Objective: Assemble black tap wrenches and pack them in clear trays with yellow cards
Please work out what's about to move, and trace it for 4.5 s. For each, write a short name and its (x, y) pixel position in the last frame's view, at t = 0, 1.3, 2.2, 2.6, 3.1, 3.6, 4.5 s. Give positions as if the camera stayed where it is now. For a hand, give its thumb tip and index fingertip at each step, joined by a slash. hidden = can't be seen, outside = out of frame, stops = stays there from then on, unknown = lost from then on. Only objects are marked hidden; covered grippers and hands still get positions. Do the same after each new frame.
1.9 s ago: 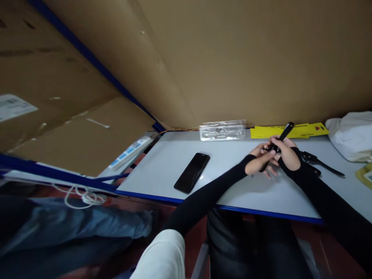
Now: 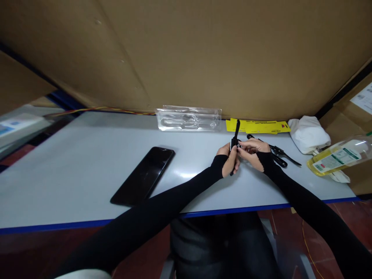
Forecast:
left hand: (240, 143)/(239, 151) (242, 149)/(241, 149) (243, 150)/(242, 153) stops
right hand: (238, 149)/(237, 146) (246, 147)/(246, 149) (246, 149)/(243, 147) (247, 148)/(245, 153) (248, 150)/(244, 148) (247, 152)/(243, 149) (248, 149)/(244, 140)

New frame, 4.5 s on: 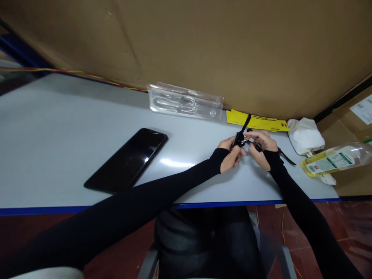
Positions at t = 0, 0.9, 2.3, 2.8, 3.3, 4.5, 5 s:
black watch-shaped tap wrench: (239, 139) (241, 142) (242, 141) (257, 145) (240, 134) (204, 146) (215, 148)
black watch-shaped tap wrench: hidden hidden hidden (261, 155) (261, 155) (259, 147) (247, 136)
left hand: (246, 145)/(244, 144) (248, 149)/(245, 148) (247, 149)/(244, 148) (244, 151)/(247, 135) (236, 135)/(236, 133) (213, 137)/(209, 124) (247, 140)/(238, 145)
right hand: (248, 144)/(246, 134) (250, 145)/(246, 142) (246, 147)/(246, 140) unknown

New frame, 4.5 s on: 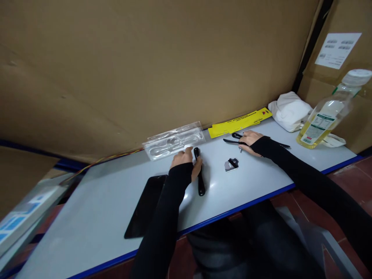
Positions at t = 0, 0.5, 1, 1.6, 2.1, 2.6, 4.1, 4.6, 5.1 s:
black watch-shaped tap wrench: (246, 144) (217, 145) (222, 148) stops
left hand: (202, 157)/(195, 147) (223, 147)/(222, 153) (224, 151)/(226, 156) (222, 154)/(221, 153) (224, 153)/(224, 155) (222, 150)/(223, 155) (221, 149)/(222, 156) (222, 149)/(223, 156) (224, 150)/(226, 156)
right hand: (239, 145)/(242, 146) (221, 147)/(227, 143) (222, 152)/(226, 146) (220, 150)/(224, 147) (222, 148)/(225, 149) (227, 151)/(223, 151) (226, 151)/(223, 154) (227, 151)/(224, 153) (229, 150)/(222, 150)

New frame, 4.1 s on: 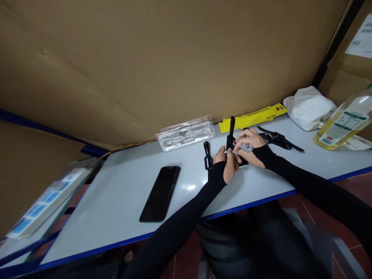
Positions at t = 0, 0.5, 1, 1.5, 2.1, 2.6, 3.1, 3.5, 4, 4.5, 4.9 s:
black watch-shaped tap wrench: (230, 143) (231, 142) (232, 143) (236, 146) (230, 143) (231, 142) (248, 141) (233, 139) (233, 141) (230, 143) (230, 142)
left hand: (233, 145)/(233, 151) (234, 145)/(234, 152) (237, 145)/(237, 151) (240, 147)/(240, 152) (236, 145)/(237, 151) (236, 147)/(238, 147) (241, 148)/(239, 137) (232, 144)/(233, 140) (233, 139)/(232, 151) (231, 140)/(231, 151) (231, 141)/(231, 151)
right hand: (238, 147)/(235, 150) (238, 147)/(236, 149) (241, 146)/(234, 145) (240, 144)/(236, 143) (236, 146)/(233, 148) (237, 142)/(232, 133) unknown

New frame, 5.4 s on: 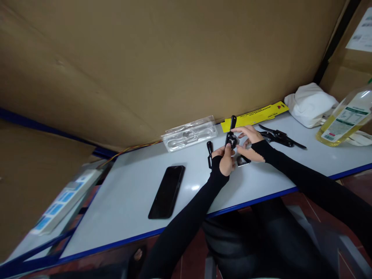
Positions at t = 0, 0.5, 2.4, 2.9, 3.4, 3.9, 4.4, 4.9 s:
black watch-shaped tap wrench: (231, 140) (236, 134) (219, 151) stops
black watch-shaped tap wrench: (269, 136) (269, 136) (230, 130) (233, 138) (234, 136) (233, 140) stops
left hand: (230, 141)/(233, 150) (228, 140)/(232, 139) (238, 132)/(238, 138) (237, 144)/(232, 154) unknown
right hand: (237, 146)/(231, 138) (240, 127)/(239, 133) (232, 131)/(235, 124) (237, 147)/(234, 127) (233, 138)/(239, 142) (240, 139)/(236, 143) (240, 144)/(236, 144) (242, 144)/(239, 144)

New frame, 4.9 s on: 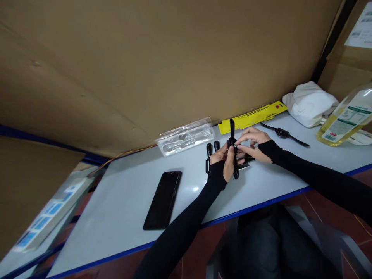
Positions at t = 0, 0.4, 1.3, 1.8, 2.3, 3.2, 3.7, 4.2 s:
right hand: (241, 146)/(238, 147) (243, 145)/(239, 148) (241, 146)/(236, 143) (242, 145)/(232, 142) (241, 144)/(236, 148) (241, 143)/(236, 146) (241, 146)/(236, 149) (241, 146)/(235, 145)

